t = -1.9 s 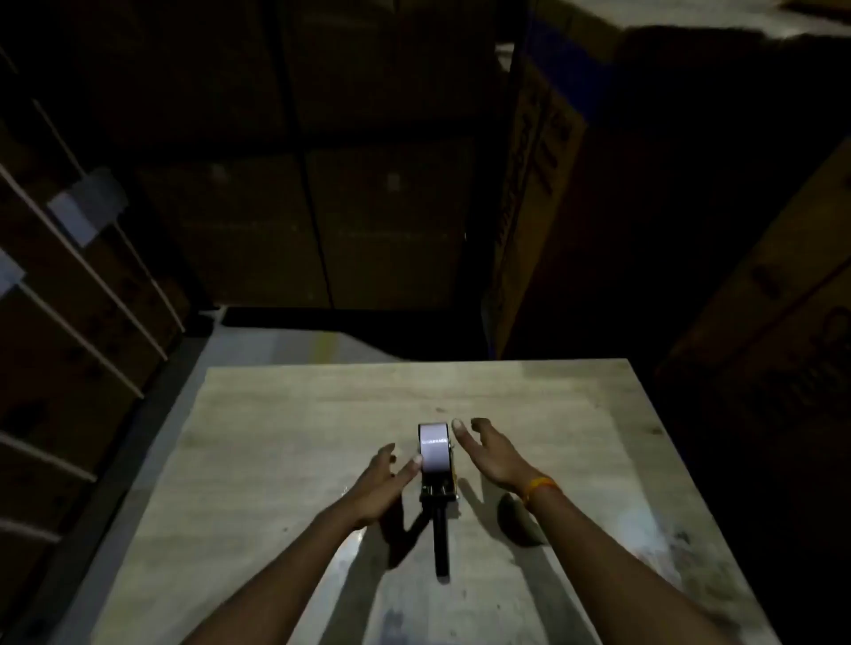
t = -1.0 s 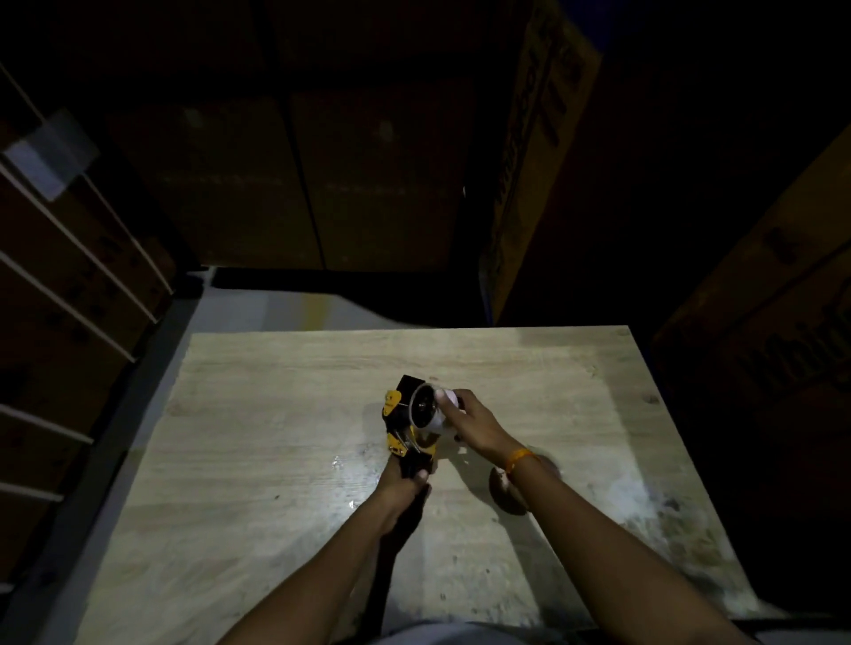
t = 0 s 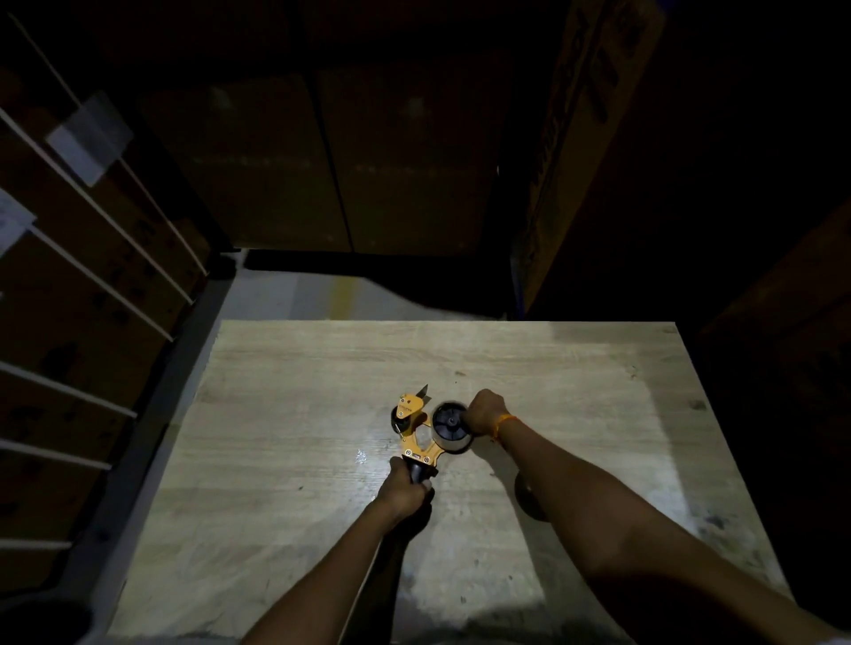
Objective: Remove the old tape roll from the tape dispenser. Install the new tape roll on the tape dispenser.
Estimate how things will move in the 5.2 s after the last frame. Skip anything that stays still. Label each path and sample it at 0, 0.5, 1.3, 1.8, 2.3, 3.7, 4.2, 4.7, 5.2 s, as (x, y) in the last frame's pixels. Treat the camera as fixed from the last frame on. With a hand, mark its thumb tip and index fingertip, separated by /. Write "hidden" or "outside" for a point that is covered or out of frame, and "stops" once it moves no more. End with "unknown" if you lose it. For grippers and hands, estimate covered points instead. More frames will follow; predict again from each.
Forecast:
nearly empty tape roll: (452, 426) (452, 425) (451, 424) (451, 433) (451, 434) (455, 431) (458, 432) (473, 387) (546, 409)
left hand: (428, 485)/(410, 469) (429, 483)/(412, 472) (429, 483)/(409, 477) (430, 495)/(408, 475) (427, 498)/(402, 474) (437, 502)/(416, 488) (443, 506)/(421, 484) (434, 499)/(415, 484) (441, 496)/(411, 480)
right hand: (469, 419)/(480, 419) (465, 418)/(479, 423) (457, 420)/(475, 427) (459, 427)/(477, 448) (462, 432)/(473, 447) (469, 435)/(477, 447) (472, 432)/(487, 438) (489, 386)/(495, 402) (554, 431)/(549, 432)

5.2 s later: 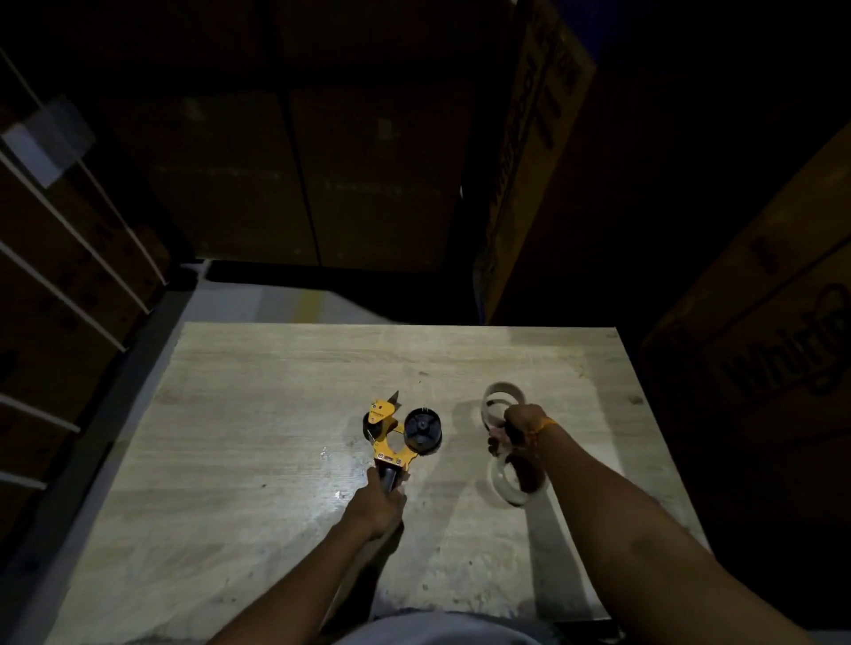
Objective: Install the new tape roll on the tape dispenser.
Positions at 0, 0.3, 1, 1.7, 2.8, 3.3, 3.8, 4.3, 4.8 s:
full clear tape roll: (519, 476) (519, 476) (524, 472) (432, 433) (401, 418) stops
left hand: (404, 487)/(375, 475) (404, 496)/(381, 486) (398, 538)/(367, 484) (404, 530)/(364, 482) (392, 507)/(375, 521) (392, 508)/(375, 521) (400, 512)/(380, 523) (400, 516)/(384, 522) (394, 528)/(383, 529)
right hand: (510, 422)/(506, 425) (517, 420)/(514, 430) (495, 485)/(533, 438) (428, 451)/(472, 383) (404, 451)/(427, 393) (416, 428)/(401, 396) (374, 461)/(383, 423) (383, 462)/(376, 448) (366, 492)/(388, 480)

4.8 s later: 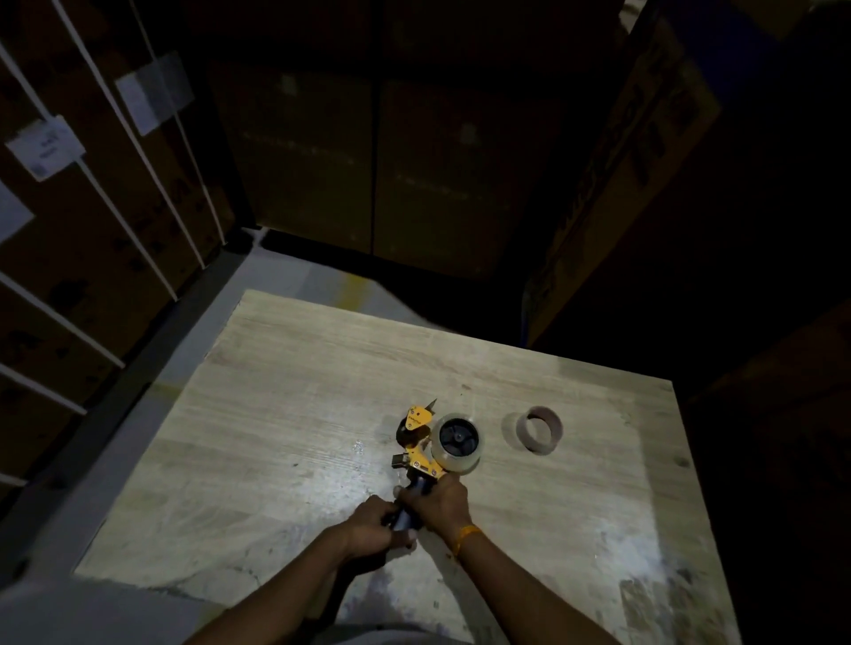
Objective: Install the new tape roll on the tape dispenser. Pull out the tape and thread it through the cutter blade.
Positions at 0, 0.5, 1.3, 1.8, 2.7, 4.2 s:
yellow and black tape dispenser: (422, 460) (429, 461) (437, 462) (436, 454) (437, 442) (454, 453)
full clear tape roll: (457, 442) (462, 444) (457, 429) (456, 418) (451, 402) (458, 432)
left hand: (418, 538)/(406, 536) (433, 545)/(412, 541) (434, 445)/(423, 446) (420, 429)/(416, 435) (415, 414)/(411, 419) (425, 421)/(426, 421)
right hand: (397, 495)/(419, 488) (408, 502)/(420, 506) (417, 508)/(421, 505) (418, 497)/(420, 490) (417, 483)/(429, 469) (438, 493)/(449, 504)

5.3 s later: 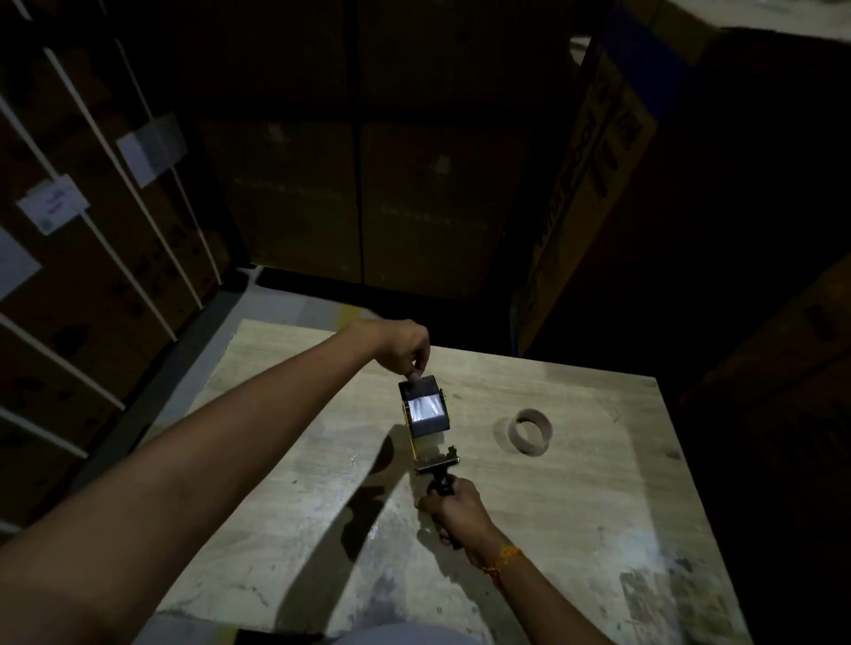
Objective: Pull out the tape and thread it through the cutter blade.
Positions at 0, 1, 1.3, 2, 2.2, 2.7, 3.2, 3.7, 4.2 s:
full clear tape roll: (431, 438) (435, 439) (443, 442) (438, 433) (442, 432) (450, 427) (457, 422) (463, 418) (448, 422)
left hand: (415, 374)/(417, 371) (416, 371)/(416, 370) (426, 371)/(425, 366) (418, 355)/(421, 353) (422, 354)/(426, 352) (420, 362)/(428, 363) (409, 354)/(410, 352) (393, 459)/(389, 467) (384, 489)/(390, 490)
right hand: (420, 506)/(434, 505) (421, 503)/(433, 507) (419, 486)/(431, 501) (431, 462)/(439, 494) (428, 467)/(436, 498) (437, 451)/(440, 503) (433, 457)/(442, 504) (427, 482)/(436, 483) (423, 489)/(428, 494)

